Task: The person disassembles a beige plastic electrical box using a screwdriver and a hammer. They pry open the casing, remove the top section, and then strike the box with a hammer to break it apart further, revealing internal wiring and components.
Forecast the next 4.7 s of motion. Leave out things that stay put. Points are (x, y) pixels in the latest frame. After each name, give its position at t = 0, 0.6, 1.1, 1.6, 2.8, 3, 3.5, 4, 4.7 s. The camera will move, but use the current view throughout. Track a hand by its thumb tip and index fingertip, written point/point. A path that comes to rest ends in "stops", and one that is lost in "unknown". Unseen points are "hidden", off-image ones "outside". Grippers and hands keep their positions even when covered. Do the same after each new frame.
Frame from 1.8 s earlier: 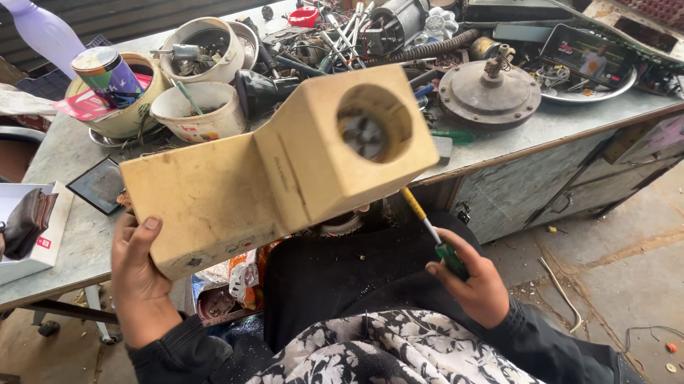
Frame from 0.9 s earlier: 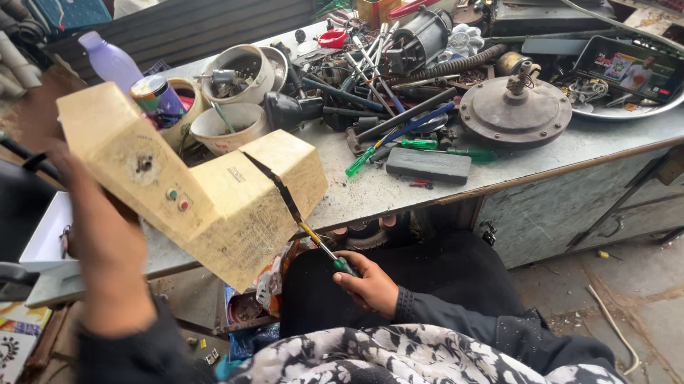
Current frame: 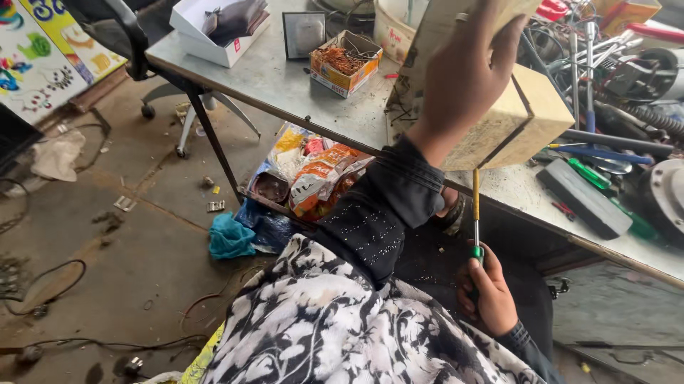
beige plastic electrical box: (502, 107) (457, 99) (448, 77) (437, 70) (438, 69) (436, 71) (434, 68) (434, 66) (469, 67)
green-handled screwdriver with yellow shaft: (477, 224) (594, 270) (639, 109) (641, 91) (600, 149) stops
claw hammer: (597, 141) (597, 141) (597, 141) (568, 117) (617, 94) outside outside outside (570, 111)
left hand: (526, 11)/outside (485, 38)/(461, 9) (456, 72)/(445, 56) (439, 64)/(432, 48) (443, 63)/(437, 44) (443, 64)/(437, 46) (440, 63)/(433, 45) (437, 63)/(425, 49) (440, 138)/(440, 119)
right hand: (472, 264)/(468, 242) (584, 338)/(596, 310) (611, 136)/(601, 124) (601, 133)/(585, 115) (609, 153)/(643, 107) outside (683, 57)/outside (658, 52)/(659, 49) (538, 160)/(575, 126)

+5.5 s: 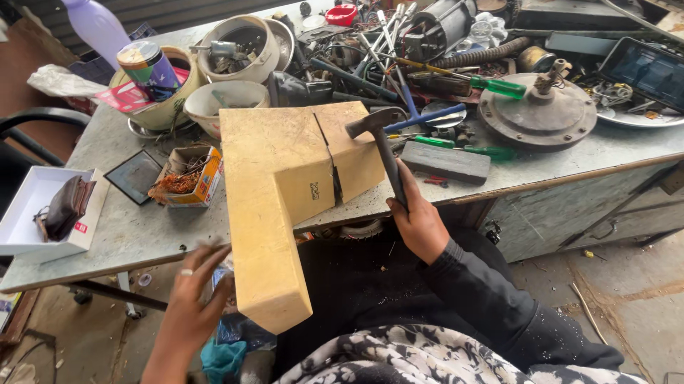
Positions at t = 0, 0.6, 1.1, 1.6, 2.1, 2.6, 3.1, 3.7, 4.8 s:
beige plastic electrical box: (289, 171) (286, 167) (282, 175) (278, 174) (276, 175) (279, 173) (278, 166) (259, 162) (249, 173)
claw hammer: (387, 155) (443, 175) (371, 167) (369, 169) (361, 171) (365, 157) (371, 205) (376, 184) (485, 91)
left hand: (230, 282)/(225, 250) (326, 302)/(315, 290) (322, 296)/(323, 291) (319, 291)/(319, 282) (319, 287)/(320, 279) (325, 284)/(326, 272) (324, 284)/(321, 266) (275, 272)/(275, 274) (287, 279)/(278, 264)
right hand: (390, 202)/(402, 160) (418, 202)/(437, 143) (397, 208)/(395, 162) (390, 202)/(382, 158) (374, 207)/(371, 160) (386, 196)/(389, 184) (401, 239)/(387, 208) (425, 183)/(377, 189) (406, 184)/(422, 126)

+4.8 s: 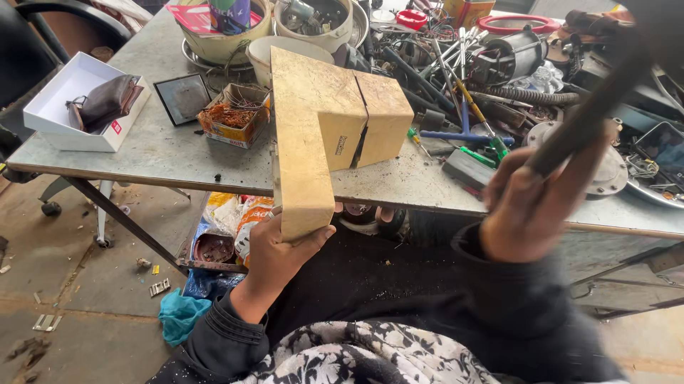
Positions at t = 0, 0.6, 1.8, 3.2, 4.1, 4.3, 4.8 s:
beige plastic electrical box: (323, 123) (318, 124) (353, 135) (344, 114) (333, 115) (330, 114) (331, 106)
claw hammer: (593, 107) (378, 145) hidden (410, 123) (422, 128) (428, 127) (432, 132)
left hand: (331, 230)/(327, 213) (332, 229)/(325, 216) (435, 246)/(445, 213) (344, 243)/(286, 192) (314, 135)/(266, 81) (302, 131)/(267, 82) (311, 133)/(271, 79)
right hand: (480, 172)/(517, 123) (390, 186)/(395, 141) (458, 235)/(457, 219) (427, 160)/(430, 124) (435, 161)/(435, 124) (442, 160)/(440, 124) (442, 165)/(445, 130)

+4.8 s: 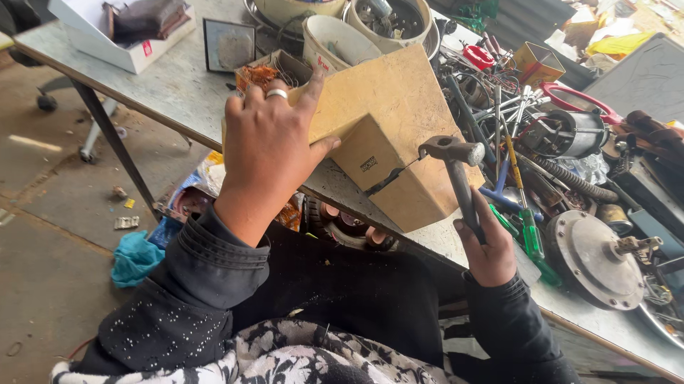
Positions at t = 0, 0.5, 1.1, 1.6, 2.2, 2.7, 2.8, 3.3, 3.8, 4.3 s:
beige plastic electrical box: (369, 123) (373, 124) (383, 126) (394, 128) (399, 137) (397, 138) (391, 137) (387, 131) (397, 140) (396, 147)
claw hammer: (460, 187) (467, 189) (486, 180) (472, 184) (460, 214) (467, 200) (461, 191) (455, 216) (447, 238) (453, 230)
left hand: (336, 143)/(317, 70) (339, 127)/(322, 61) (342, 125)/(318, 61) (344, 133)/(329, 57) (331, 152)/(310, 82) (331, 150)/(307, 84) (335, 144)/(313, 74) (343, 138)/(320, 66) (335, 154)/(297, 89) (311, 163)/(284, 104)
right hand: (457, 225)/(473, 189) (468, 233)/(481, 193) (504, 228)/(503, 187) (480, 211)/(496, 192) (475, 240)/(498, 216) (496, 236)/(513, 203) (497, 227)/(512, 195) (457, 260)/(479, 233) (445, 273)/(464, 255) (464, 258)/(474, 242)

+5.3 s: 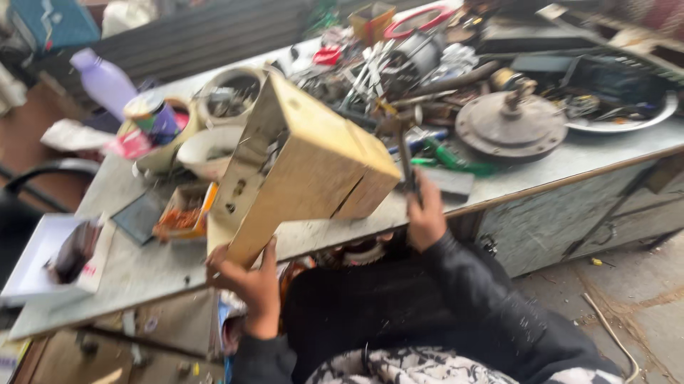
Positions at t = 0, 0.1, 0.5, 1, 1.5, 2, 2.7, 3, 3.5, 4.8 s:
beige plastic electrical box: (299, 165) (305, 167) (305, 163) (302, 164) (294, 164) (284, 161) (277, 168) (303, 179) (315, 173) (310, 172)
claw hammer: (406, 158) (412, 165) (414, 191) (402, 191) (404, 190) (416, 175) (436, 177) (432, 184) (427, 196) (542, 168)
left hand: (275, 241)/(226, 242) (276, 243)/(229, 238) (293, 194)/(259, 193) (289, 191)/(259, 196) (279, 189)/(254, 197) (273, 185)/(247, 196) (269, 190)/(243, 211) (261, 205)/(239, 224) (262, 197)/(238, 219) (271, 170)/(257, 199)
right hand: (408, 191)/(418, 164) (405, 203)/(422, 172) (422, 230)/(421, 200) (413, 234)/(418, 199) (422, 232)/(422, 199) (437, 225)/(429, 197) (445, 222)/(440, 193) (440, 222)/(443, 194) (442, 233)/(446, 200) (543, 250)/(548, 205)

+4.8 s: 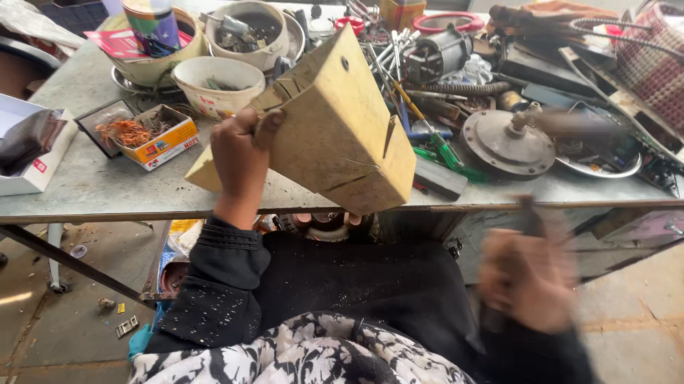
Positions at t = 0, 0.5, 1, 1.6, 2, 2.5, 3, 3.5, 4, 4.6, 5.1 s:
beige plastic electrical box: (321, 128) (316, 131) (314, 125) (294, 115) (292, 120) (289, 119) (268, 117) (288, 101) (303, 90) (257, 132) (259, 134)
claw hammer: (540, 181) (430, 193) (371, 208) (414, 176) (440, 186) (398, 171) (498, 164) (410, 187) (410, 188) (401, 135) (409, 162)
left hand: (285, 112)/(257, 140) (303, 113)/(286, 132) (305, 111)/(287, 129) (300, 121)/(278, 121) (238, 203)/(211, 189) (242, 209)/(211, 209) (227, 209)/(205, 210) (258, 190)/(236, 192) (272, 138)/(248, 143) (214, 231)/(199, 236) (215, 234)/(204, 238)
right hand: (519, 254)/(534, 216) (438, 218)/(418, 226) (388, 233)/(384, 230) (413, 209)/(398, 200) (430, 220)/(436, 191) (409, 194)/(417, 170) (467, 207)/(486, 168) (406, 229)/(419, 198) (408, 227)/(417, 197) (421, 166)/(412, 143) (431, 200)/(439, 176)

